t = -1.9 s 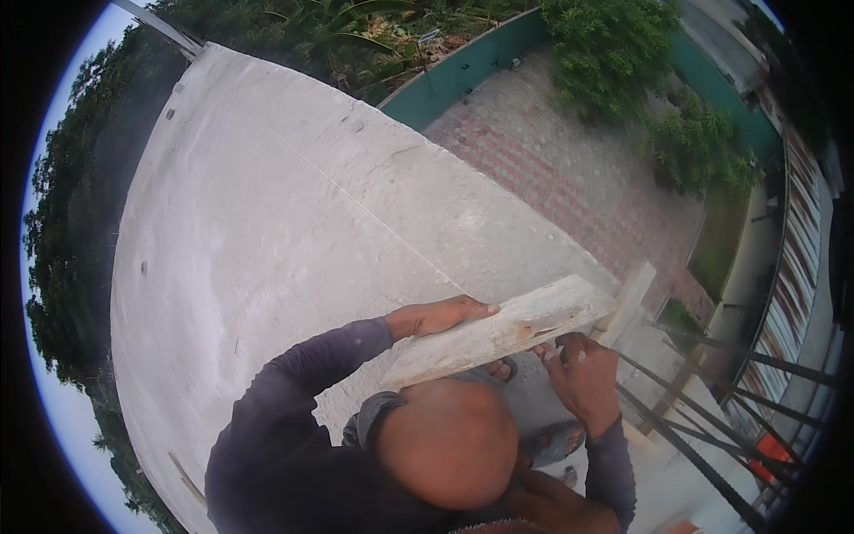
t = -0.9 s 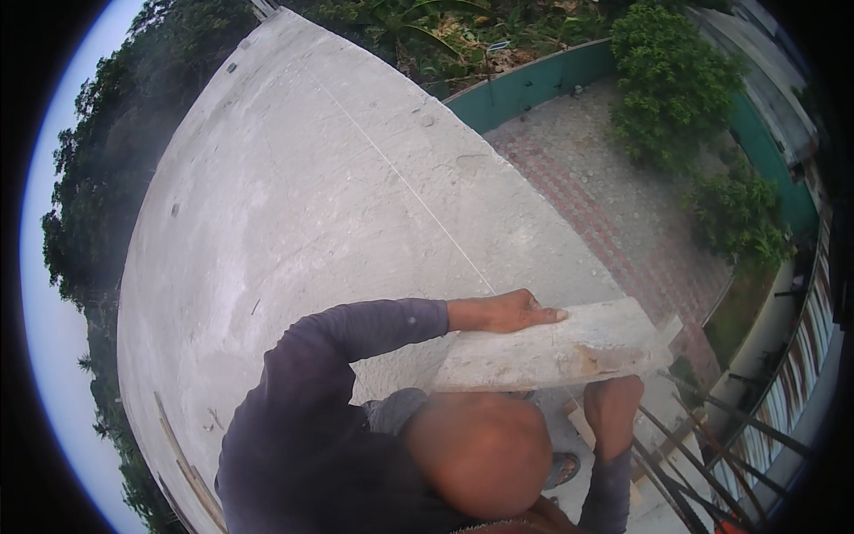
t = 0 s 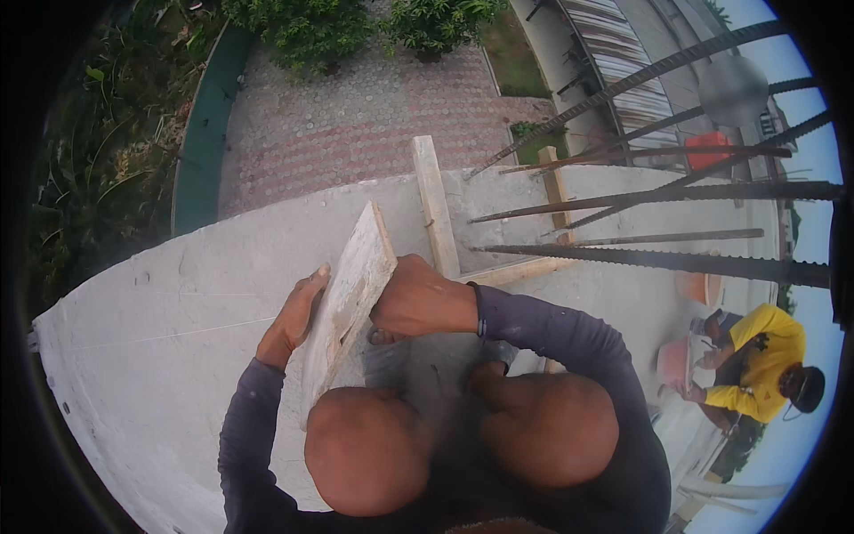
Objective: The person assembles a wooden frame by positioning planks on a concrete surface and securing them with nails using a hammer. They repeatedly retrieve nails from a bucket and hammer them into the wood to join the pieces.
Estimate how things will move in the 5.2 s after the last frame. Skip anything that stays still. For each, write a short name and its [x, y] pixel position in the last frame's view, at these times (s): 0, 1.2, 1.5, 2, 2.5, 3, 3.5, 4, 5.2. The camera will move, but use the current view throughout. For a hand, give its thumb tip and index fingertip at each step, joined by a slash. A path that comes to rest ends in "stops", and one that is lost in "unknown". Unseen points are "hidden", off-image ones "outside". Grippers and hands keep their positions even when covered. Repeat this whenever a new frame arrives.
whitish plywood board: [347, 304] [373, 301] [451, 345] [498, 352] [543, 347] [566, 333] [563, 327] [598, 315] [584, 316]
wooden-handled hammer: hidden hidden [555, 383] [555, 383] [555, 383] [555, 383] [555, 383] [555, 383] [552, 364]
left hand: [322, 270]/[347, 288] [371, 242]/[359, 274] [478, 300]/[454, 319] [518, 345]/[520, 328] [542, 358]/[558, 338] [567, 347]/[583, 328] [570, 329]/[581, 310] [579, 332]/[590, 310] [598, 300]/[595, 295]
right hand: [383, 313]/[385, 308] [405, 336]/[407, 323] [488, 378]/[486, 370] [522, 368]/[512, 364] [536, 375]/[532, 380] [554, 356]/[549, 365] [586, 351]/[578, 362] [593, 360]/[582, 371] [521, 384]/[541, 366]

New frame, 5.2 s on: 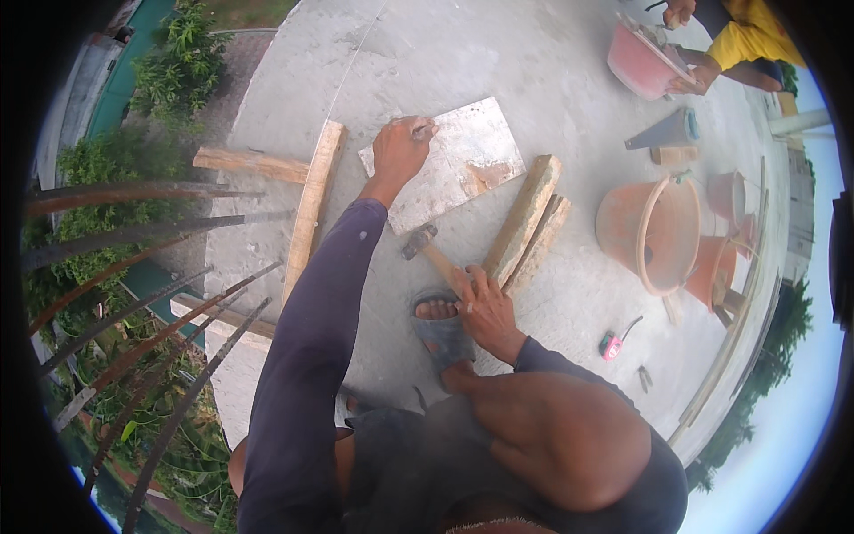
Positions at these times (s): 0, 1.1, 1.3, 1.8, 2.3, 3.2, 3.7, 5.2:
whitish plywood board: [447, 163] [447, 163] [447, 163] [447, 163] [444, 163] [420, 189] [278, 501] [168, 216]
wooden-handled hammer: [451, 274] [520, 155] [491, 163] [510, 163] [551, 174] [621, 149] [493, 139] [453, 104]
left hand: [433, 131]/[429, 127] [439, 135]/[437, 132] [439, 137]/[437, 134] [441, 137]/[437, 134] [442, 212]/[431, 153] [398, 205]/[384, 163] outside/[245, 517] [165, 244]/[153, 234]
right hand: [458, 308]/[458, 270] [513, 210]/[533, 177] [500, 211]/[521, 181] [502, 209]/[526, 176] [540, 200]/[550, 178] [590, 155]/[582, 149] [466, 143]/[470, 139] [448, 114]/[444, 120]

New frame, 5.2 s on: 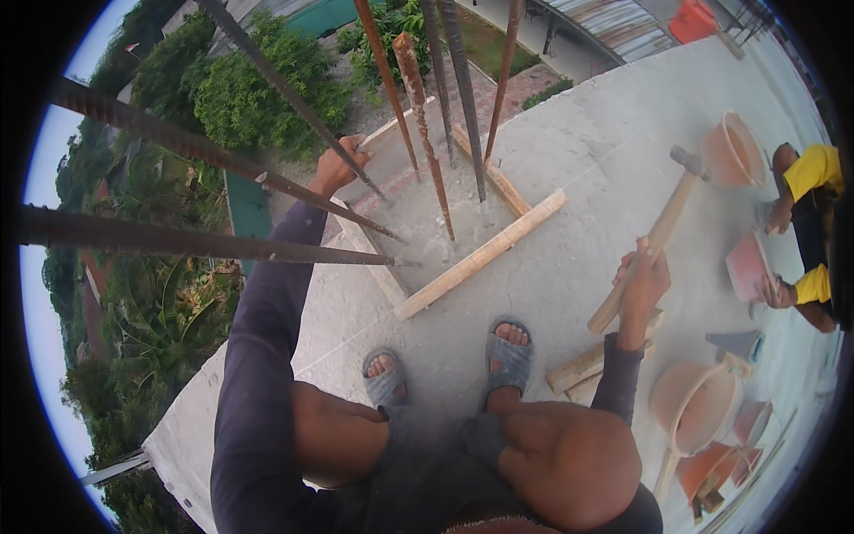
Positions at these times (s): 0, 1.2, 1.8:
whitish plywood board: [390, 140] [394, 165] [393, 170]
wooden-handled hammer: [657, 236] [623, 246] [584, 198]
left hand: [371, 155]/[362, 139] [381, 170]/[382, 161] [388, 175]/[385, 166]
right hand: [644, 240]/[635, 243] [613, 249]/[604, 251] [575, 214]/[586, 203]

